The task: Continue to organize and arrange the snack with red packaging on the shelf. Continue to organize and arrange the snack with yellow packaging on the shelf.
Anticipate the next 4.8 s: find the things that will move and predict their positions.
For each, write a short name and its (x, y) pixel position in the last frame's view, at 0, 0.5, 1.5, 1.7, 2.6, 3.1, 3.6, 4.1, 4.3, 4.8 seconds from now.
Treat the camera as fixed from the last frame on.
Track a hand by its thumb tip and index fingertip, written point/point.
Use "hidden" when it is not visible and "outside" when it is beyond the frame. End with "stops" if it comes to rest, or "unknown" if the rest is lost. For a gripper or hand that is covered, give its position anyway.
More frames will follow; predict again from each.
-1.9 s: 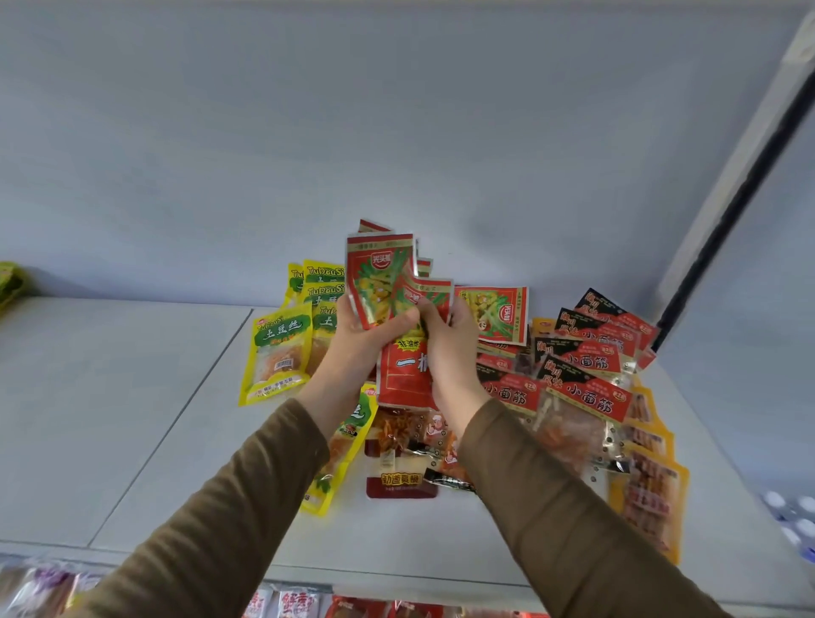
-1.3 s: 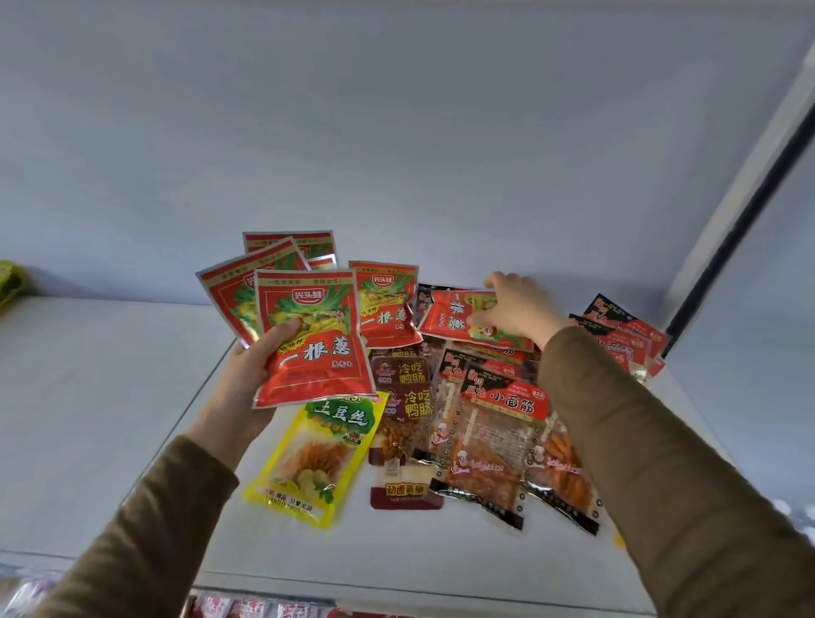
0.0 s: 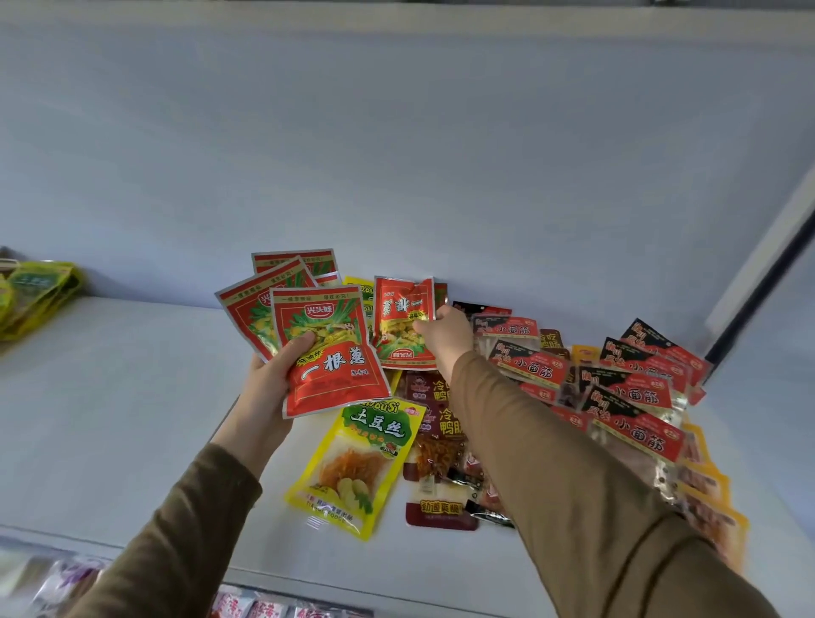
bunch of red snack packets: (312, 334) (324, 340) (107, 325) (85, 325) (61, 351) (46, 352) (41, 337) stops
red snack packet: (405, 322) (379, 299) (73, 309) (48, 307) (22, 352) (8, 365) (16, 335) stops
yellow snack packet: (358, 464) (358, 464) (358, 464) (358, 464) (358, 464) (358, 464) (358, 464) (358, 464) (359, 460) (354, 419)
left hand: (314, 337)/(310, 328) (334, 339)/(318, 327) (61, 322)/(84, 317) (26, 315)/(43, 305) (40, 312)/(32, 277) (43, 306)/(39, 272) (193, 360)/(207, 321) (307, 394)/(308, 355) (313, 377)/(292, 341) (313, 362)/(292, 319)
right hand: (417, 321)/(427, 322) (394, 302)/(403, 306) (60, 316)/(121, 313) (42, 315)/(99, 311) (47, 294)/(93, 293) (74, 307)/(112, 289) (214, 363)/(233, 343) (362, 433)/(396, 383) (371, 434)/(403, 384) (379, 373)/(375, 367)

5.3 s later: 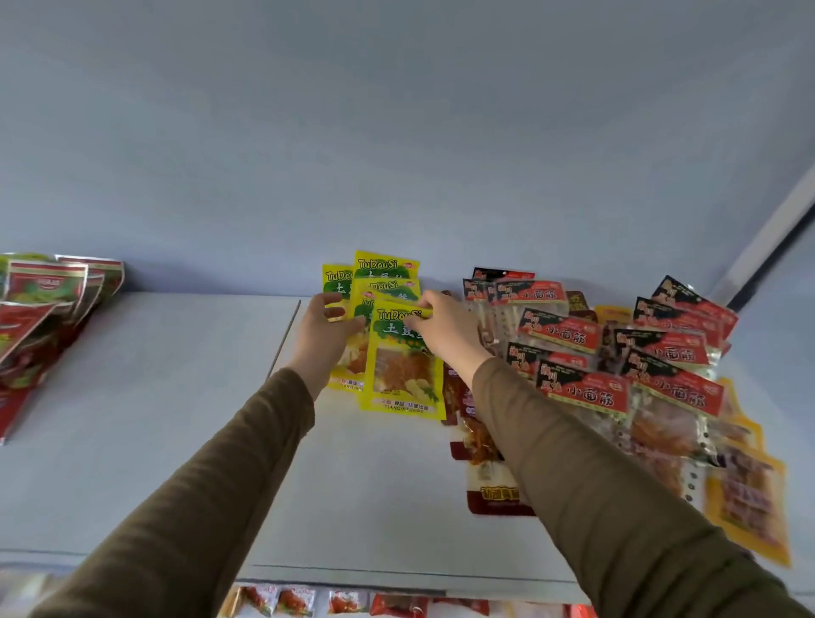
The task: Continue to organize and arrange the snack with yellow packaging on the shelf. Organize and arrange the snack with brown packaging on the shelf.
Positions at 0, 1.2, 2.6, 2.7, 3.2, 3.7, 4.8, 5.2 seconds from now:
bunch of yellow snack packets: (367, 342) (353, 318) (296, 315) (294, 317) (322, 325) (216, 336) (138, 336) (103, 332)
yellow snack packet: (404, 357) (355, 324) (291, 311) (290, 313) hidden hidden hidden hidden
pair of yellow snack packets: (378, 273) hidden (385, 247) (388, 230) (330, 286) (214, 299) (132, 307) hidden
left hand: (364, 317)/(341, 296) (373, 337)/(360, 304) (305, 316)/(317, 311) (306, 317)/(315, 311) (315, 294)/(331, 293) (201, 325)/(194, 309) (105, 314)/(88, 282) (164, 325)/(157, 285)
right hand: (402, 314)/(416, 305) (363, 275)/(377, 243) (394, 253)/(411, 222) (396, 240)/(413, 211) (336, 297)/(362, 267) (200, 320)/(220, 315) (137, 310)/(160, 300) (180, 325)/(194, 301)

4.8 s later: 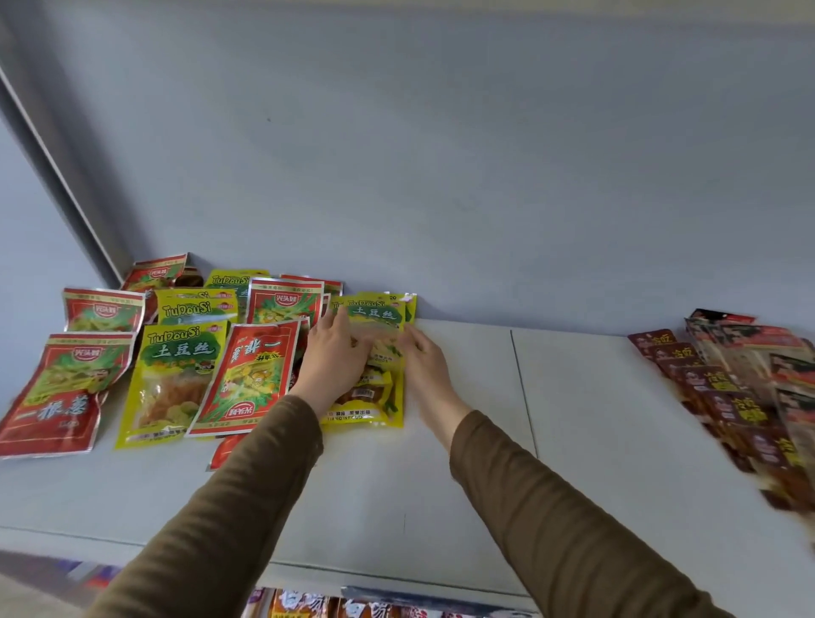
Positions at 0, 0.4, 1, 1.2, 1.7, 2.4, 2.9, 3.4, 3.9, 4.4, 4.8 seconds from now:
bunch of yellow snack packets: (369, 357) (353, 351) stops
bunch of brown snack packets: (726, 414) (726, 414) (726, 414) (726, 414) (739, 440) (676, 418) (689, 402) (663, 382) (464, 377) (444, 377) (441, 380)
left hand: (367, 334)/(339, 302) (439, 350)/(421, 310) (708, 413)/(683, 365) (754, 426)/(714, 378) outside/(751, 400) (676, 368)/(653, 351) (748, 376)/(705, 348) (718, 375)/(659, 340) (471, 364)/(461, 346) (434, 364)/(407, 316) (496, 353)/(477, 306)
right hand: (401, 333)/(403, 323) (464, 351)/(466, 328) (745, 408)/(729, 383) (801, 418)/(780, 386) (806, 456)/(771, 411) (735, 446)/(708, 372) (723, 426)/(718, 357) (713, 386)/(683, 330) (480, 363)/(487, 341) (447, 362)/(457, 350) (522, 365)/(529, 338)

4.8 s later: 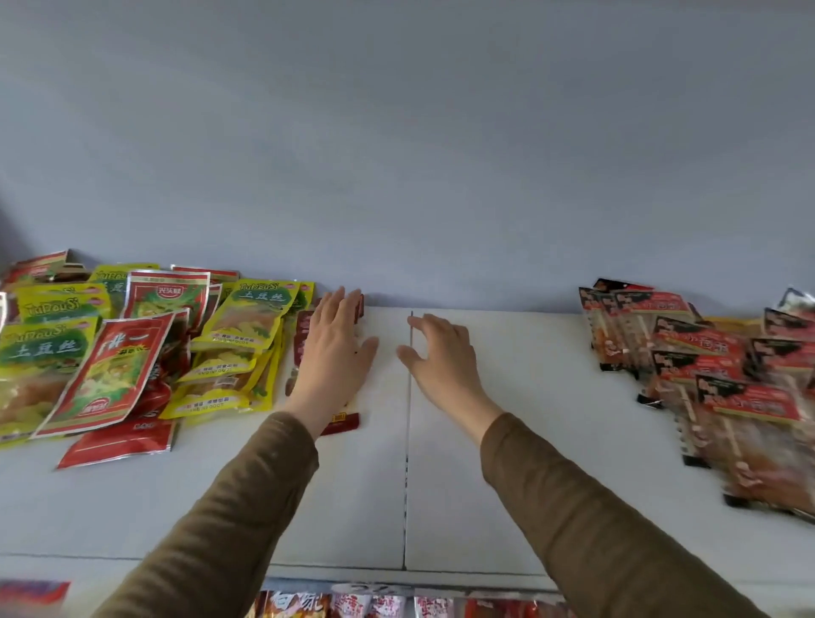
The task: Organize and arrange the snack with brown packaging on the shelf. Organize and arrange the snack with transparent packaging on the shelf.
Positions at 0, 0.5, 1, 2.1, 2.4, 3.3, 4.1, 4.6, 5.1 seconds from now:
bunch of brown snack packets: (318, 363) (368, 355) stops
bunch of transparent red-topped snack packets: (739, 414) (739, 414) (724, 421) (635, 368) (605, 343) (704, 340) (598, 346) (567, 349) (575, 340)
few transparent red-topped snack packets: (637, 325) (637, 325) (637, 325) (637, 325) (637, 325) hidden (624, 339) (571, 343) (611, 303)
left hand: (371, 333)/(353, 287) (624, 375)/(613, 325) outside/(767, 338) (661, 383)/(643, 356) (636, 371)/(614, 348) (750, 353)/(717, 330) (643, 386)/(629, 374) (612, 379)/(581, 366) (585, 361)/(608, 355)
right hand: (400, 343)/(413, 316) (657, 363)/(657, 337) outside (772, 411)/outside (797, 369)/(792, 327) (733, 367)/(721, 343) (681, 318)/(652, 307) (597, 346)/(622, 290) (657, 288)/(657, 272)

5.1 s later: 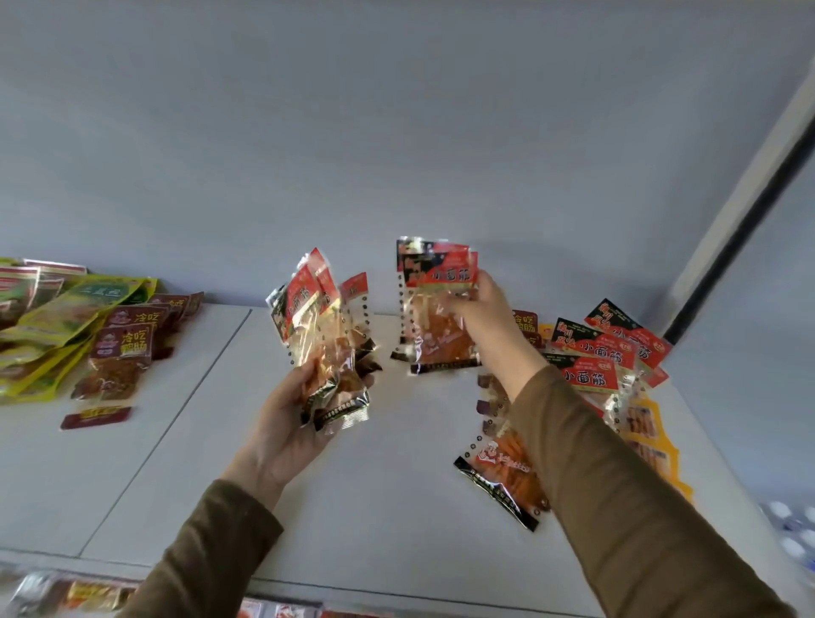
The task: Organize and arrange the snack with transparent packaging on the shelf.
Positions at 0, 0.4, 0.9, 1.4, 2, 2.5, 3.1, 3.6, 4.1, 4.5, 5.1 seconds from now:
bunch of transparent red-topped snack packets: (322, 342) (324, 330) (332, 344) (329, 348) (212, 335) (196, 348) (184, 365) (174, 364) stops
few transparent red-topped snack packets: (439, 306) (456, 284) (425, 276) (343, 357) (189, 344) (171, 361) (156, 383) hidden hidden hidden hidden
bunch of transparent red-topped snack packets: (579, 389) (579, 389) (579, 389) (579, 389) (579, 389) (579, 389) (579, 389) (579, 389) (534, 412) (545, 411) (523, 372)
left hand: (320, 363)/(361, 358) (314, 357)/(358, 344) (346, 371)/(356, 364) (346, 368)/(331, 345) (182, 335)/(180, 328) (180, 347)/(154, 302) (179, 354)/(119, 296) (294, 350)/(286, 300) (515, 413)/(496, 353) (545, 416)/(509, 355) (528, 371)/(490, 348)
right hand: (433, 292)/(444, 276) (462, 279)/(466, 257) (448, 273)/(435, 251) (337, 340)/(372, 297) (183, 330)/(225, 319) (184, 331)/(206, 319) (191, 352)/(236, 325) (336, 345)/(348, 324) (553, 384)/(570, 352) (578, 393)/(652, 359) (535, 387)/(604, 331)

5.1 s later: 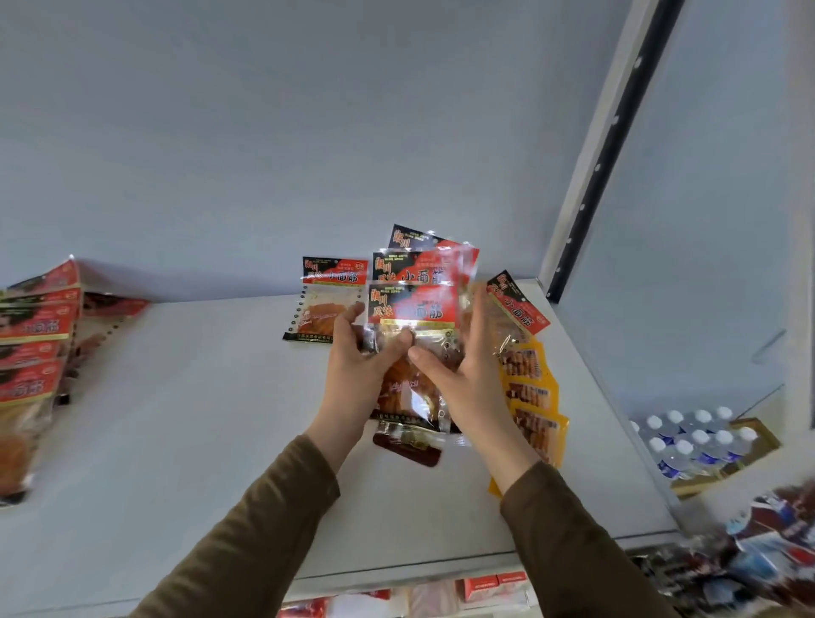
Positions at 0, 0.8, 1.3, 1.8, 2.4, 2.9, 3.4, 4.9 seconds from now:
bunch of transparent red-topped snack packets: (418, 334) (326, 327) (289, 322) (219, 329) (176, 343) (180, 327) (164, 358) (106, 394)
transparent red-topped snack packet: (509, 312) (476, 326) (457, 333) (331, 319) (288, 324) (183, 363) (160, 389) (97, 436)
transparent red-topped snack packet: (326, 299) (326, 299) (326, 299) (326, 299) (303, 280) (203, 336) hidden hidden
left hand: (409, 333)/(375, 315) (327, 345)/(326, 323) (293, 338)/(293, 322) (223, 342)/(231, 328) (187, 352)/(180, 338) (136, 339)/(189, 348) (174, 368)/(161, 348) (352, 350)/(331, 296)
right hand: (413, 348)/(475, 282) (428, 288)/(472, 263) (490, 298)/(509, 256) (348, 273)/(337, 265) (315, 274)/(333, 222) (213, 307)/(217, 247) (163, 329)/(236, 301) (369, 372)/(401, 314)

